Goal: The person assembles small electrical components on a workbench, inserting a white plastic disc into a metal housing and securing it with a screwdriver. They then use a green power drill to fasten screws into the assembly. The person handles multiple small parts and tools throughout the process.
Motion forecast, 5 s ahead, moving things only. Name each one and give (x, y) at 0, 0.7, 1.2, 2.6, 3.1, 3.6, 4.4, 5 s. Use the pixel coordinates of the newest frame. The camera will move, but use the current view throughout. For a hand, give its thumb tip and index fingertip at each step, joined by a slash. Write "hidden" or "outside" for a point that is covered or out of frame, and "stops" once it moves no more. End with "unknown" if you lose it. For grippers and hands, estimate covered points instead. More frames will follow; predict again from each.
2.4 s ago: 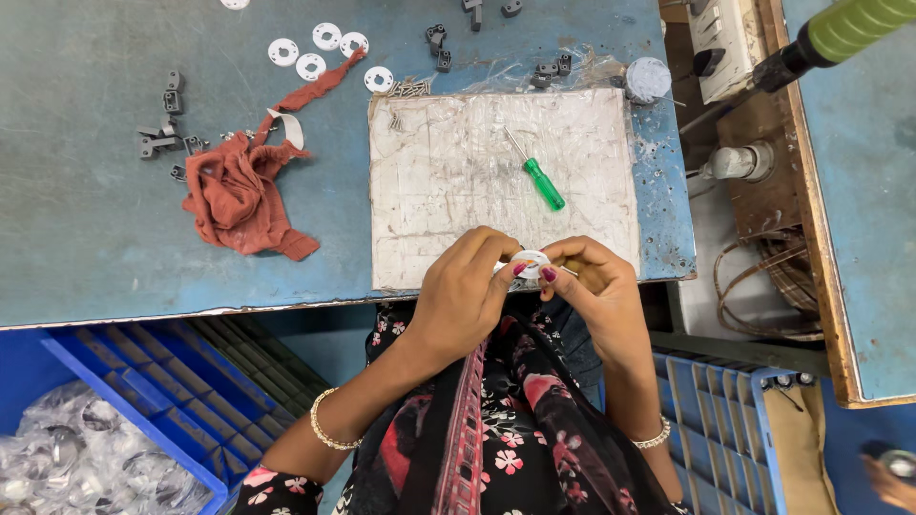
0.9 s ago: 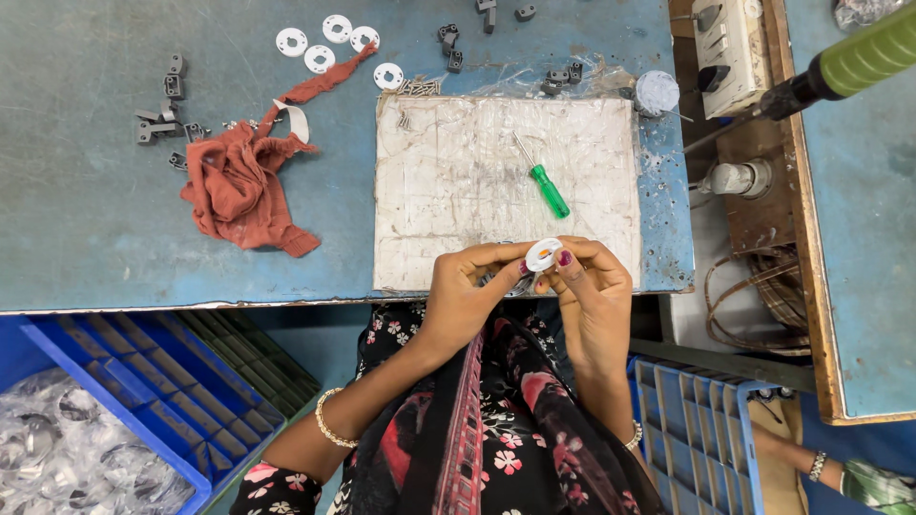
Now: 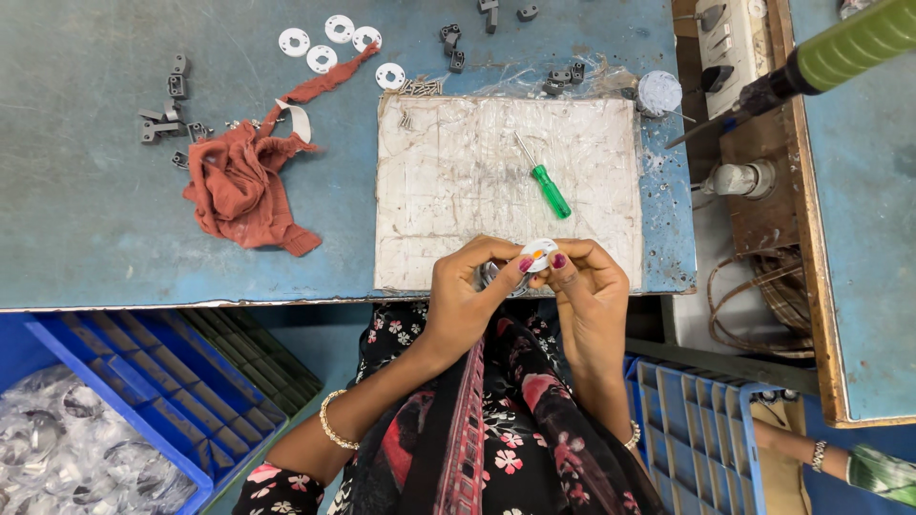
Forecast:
white LED disc: (538, 255) (536, 263) (531, 256) (514, 265) stops
left hand: (523, 264)/(527, 257) (515, 271)/(517, 264) (518, 264)/(512, 257) (503, 274)/(498, 263) (507, 275)/(502, 266) stops
right hand: (557, 257)/(548, 251) (553, 273)/(546, 260) (547, 272)/(545, 257) (543, 276)/(533, 267) (530, 282)/(530, 269) (532, 280)/(532, 267) (537, 286)/(533, 261) (533, 279)/(529, 261)

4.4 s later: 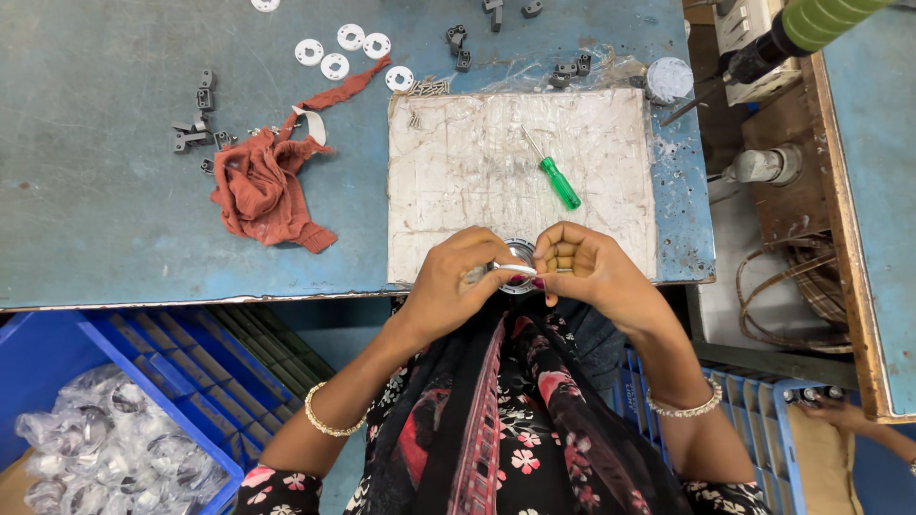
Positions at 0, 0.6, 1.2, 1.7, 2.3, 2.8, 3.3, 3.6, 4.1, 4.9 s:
left hand: (510, 275)/(512, 263) (510, 271)/(510, 262) (511, 266)/(510, 254) (512, 264)/(506, 252) (503, 258)/(506, 250) (504, 261)/(501, 255) (500, 262)/(501, 256) (495, 271)/(495, 261) (490, 275)/(480, 271) (493, 284)/(484, 278)
right hand: (542, 283)/(537, 258) (539, 276)/(535, 259) (544, 263)/(538, 257) (538, 268)/(534, 262) (537, 263)/(532, 261) (539, 257)/(528, 257) (533, 262)/(528, 258) (531, 261)/(527, 257) (528, 273)/(529, 268) (536, 274)/(537, 271)

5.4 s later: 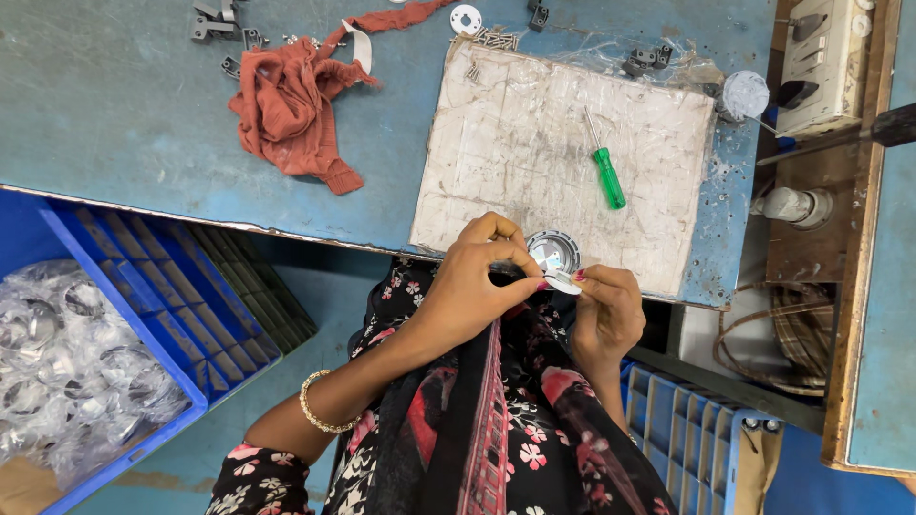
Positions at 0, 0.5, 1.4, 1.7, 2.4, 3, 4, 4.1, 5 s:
white LED disc: (564, 283) (570, 267) (562, 257) (566, 261) (562, 263) (560, 269) (580, 276) (580, 274) (567, 261)
left hand: (539, 284)/(535, 275) (546, 275)/(548, 261) (548, 262)/(545, 257) (556, 266)/(552, 255) (564, 265)/(554, 256) (555, 270)/(557, 259) (572, 275)/(571, 259) (576, 276)/(572, 261) (552, 267)/(549, 258)
right hand: (585, 283)/(585, 282) (582, 270)/(579, 266) (582, 275)/(575, 264) (578, 276)/(576, 268) (573, 279)/(576, 275) (574, 291)/(579, 282) (595, 283)/(588, 277) (591, 278)/(584, 276) (580, 264)/(570, 266)

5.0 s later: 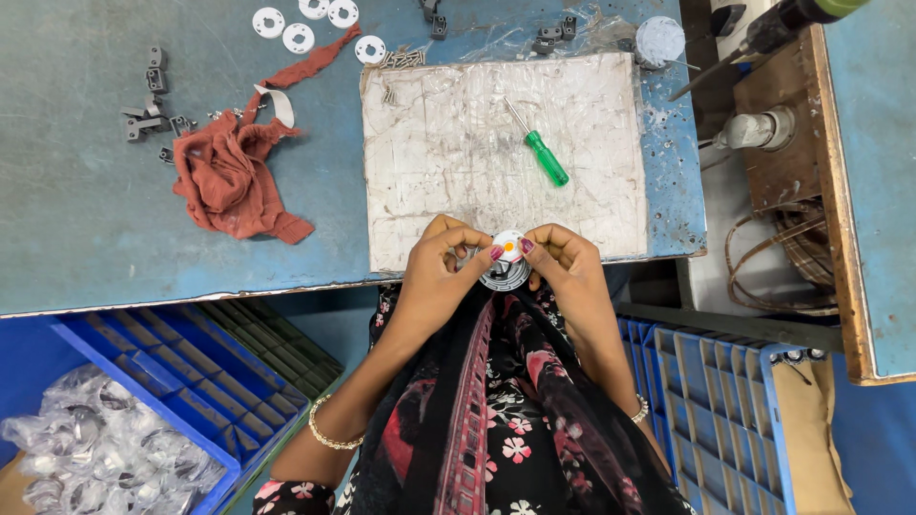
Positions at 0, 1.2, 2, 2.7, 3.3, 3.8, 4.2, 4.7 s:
white LED disc: (510, 246) (506, 284) (502, 274) (503, 260) (507, 247) stops
round metal housing with cable: (502, 267) (502, 267) (502, 267) (499, 243) (505, 220) stops
thin paste applicator stick: (684, 63) (684, 63) (684, 63) (684, 63) (696, 71) (705, 78) (708, 62) (700, 67)
left hand: (494, 256)/(492, 248) (484, 288)/(480, 282) (483, 279)/(481, 269) (482, 271)/(484, 256) (485, 260)/(489, 246) (491, 255)/(493, 242) stops
right hand: (523, 246)/(517, 249) (522, 285)/(518, 283) (515, 272)/(520, 275) (487, 279)/(509, 215) (684, 191)/(672, 178) (704, 77)/(709, 65) (720, 65)/(726, 64) (714, 70)/(722, 68)

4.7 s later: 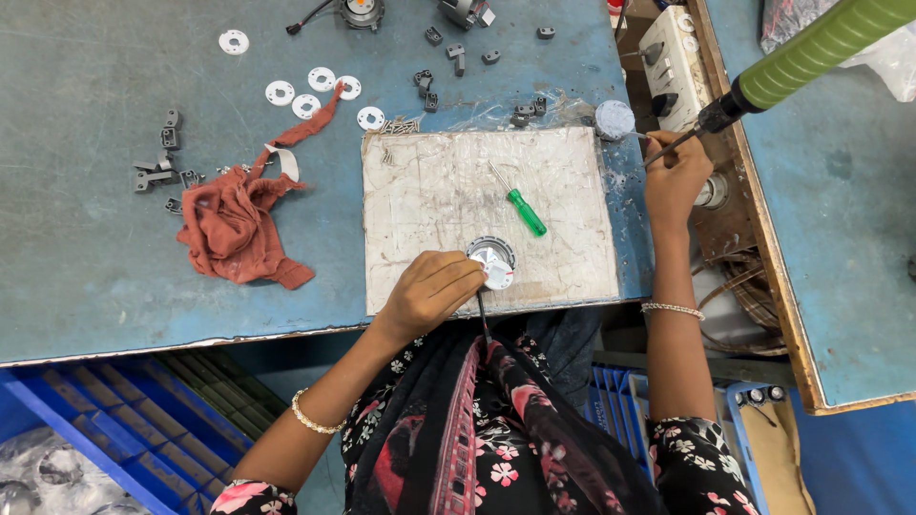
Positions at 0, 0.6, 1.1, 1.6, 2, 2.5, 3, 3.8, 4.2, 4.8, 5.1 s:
thin paste applicator stick: (638, 134) (646, 129) (660, 196) (501, 284) (491, 284) (492, 291) (504, 283) (509, 280) stops
right hand: (649, 138)/(655, 137) (665, 138)/(664, 136) (678, 207)/(674, 200) (526, 300)/(526, 291) (517, 302)/(516, 294) (522, 317)/(518, 304) (540, 296)/(536, 286) (549, 277)/(532, 272) (550, 278)/(536, 272) (548, 281)/(535, 276) (546, 276)/(535, 268)

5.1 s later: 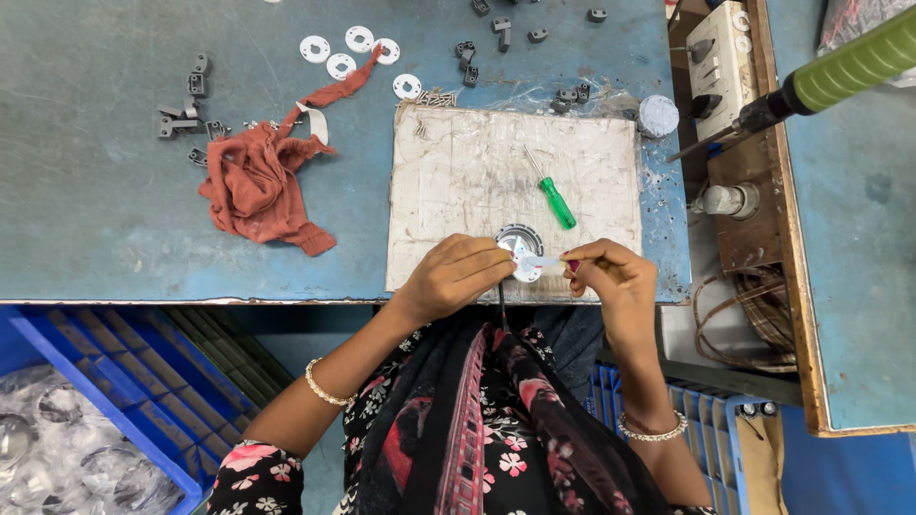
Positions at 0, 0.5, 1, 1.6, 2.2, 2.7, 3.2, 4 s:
thin paste applicator stick: (547, 263) (544, 268) (544, 277) (556, 273) (543, 268) (546, 266) (548, 267) (787, 195)
right hand: (578, 267)/(568, 258) (569, 282)/(565, 276) (569, 300)/(563, 292) (584, 287)/(580, 276) (572, 275)/(561, 267) (575, 270)/(564, 263) (581, 274)/(569, 267) (792, 224)/(804, 221)

